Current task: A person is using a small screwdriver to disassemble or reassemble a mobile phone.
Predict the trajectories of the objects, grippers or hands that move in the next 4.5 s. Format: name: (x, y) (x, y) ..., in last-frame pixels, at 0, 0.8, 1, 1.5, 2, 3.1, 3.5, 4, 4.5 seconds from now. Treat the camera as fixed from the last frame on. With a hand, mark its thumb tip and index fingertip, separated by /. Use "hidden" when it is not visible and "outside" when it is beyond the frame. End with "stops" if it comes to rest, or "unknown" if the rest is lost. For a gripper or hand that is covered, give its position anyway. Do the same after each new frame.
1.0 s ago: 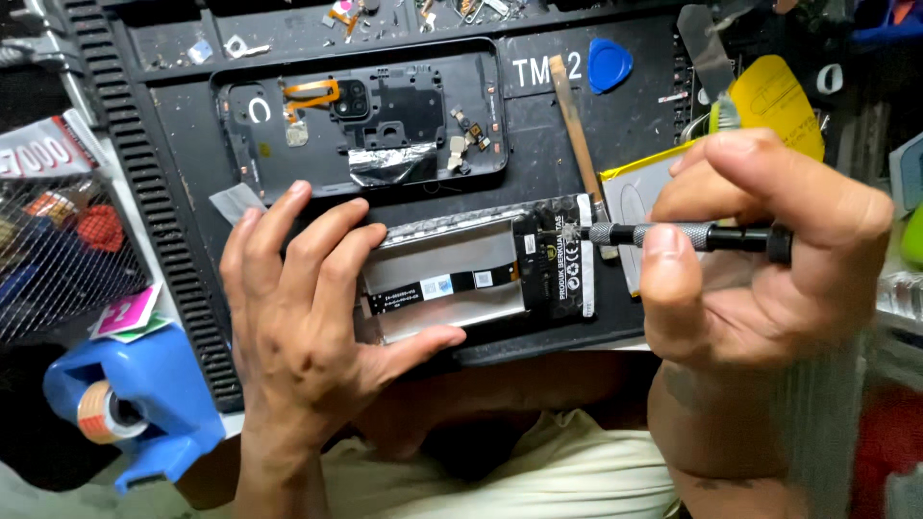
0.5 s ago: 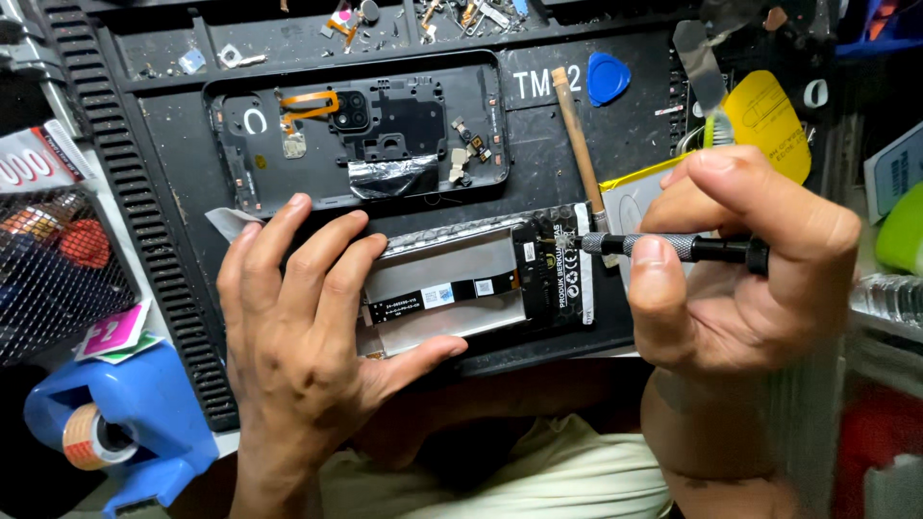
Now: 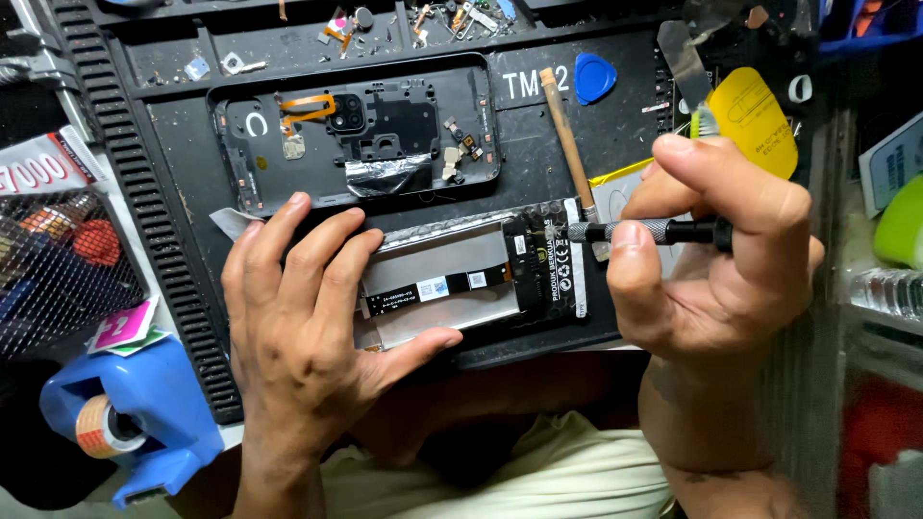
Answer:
black precision screwdriver with silver knurled grip: (646, 231) (646, 250) (641, 248) (650, 238) (648, 223) (611, 301) (594, 323) (589, 327) (589, 350)
left hand: (462, 334)/(371, 240) (461, 331)/(370, 240) (461, 331)/(371, 239) (462, 334)/(372, 241) (462, 336)/(372, 244) (450, 349)/(360, 260) (454, 365)/(365, 283) stops
right hand: (635, 223)/(679, 156) (631, 235)/(668, 176) (625, 233)/(658, 172) (637, 196)/(648, 158) (650, 175)/(672, 128) (602, 267)/(580, 221) (553, 311)/(552, 225) (569, 294)/(517, 248) (571, 332)/(496, 259)

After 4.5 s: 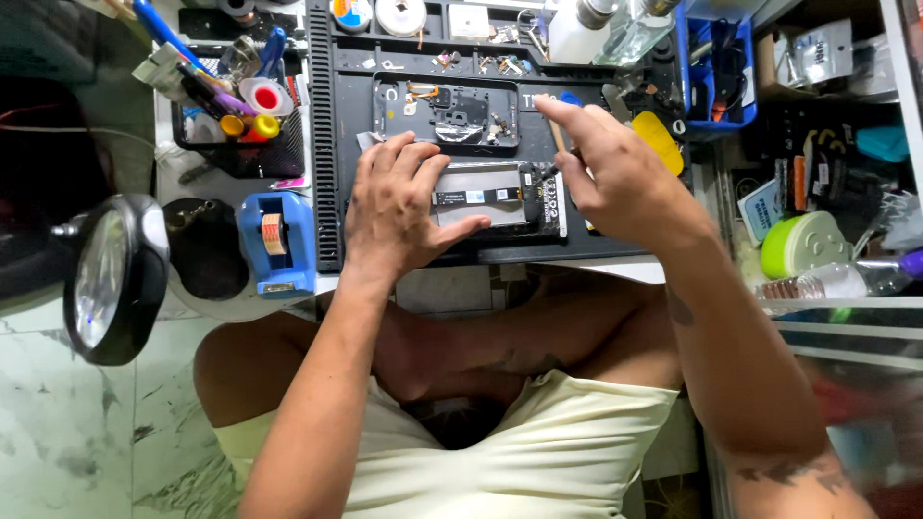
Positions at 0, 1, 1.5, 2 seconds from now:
right hand: (564, 145)/(533, 107) (576, 142)/(548, 121) (576, 156)/(548, 108) (571, 146)/(563, 117)

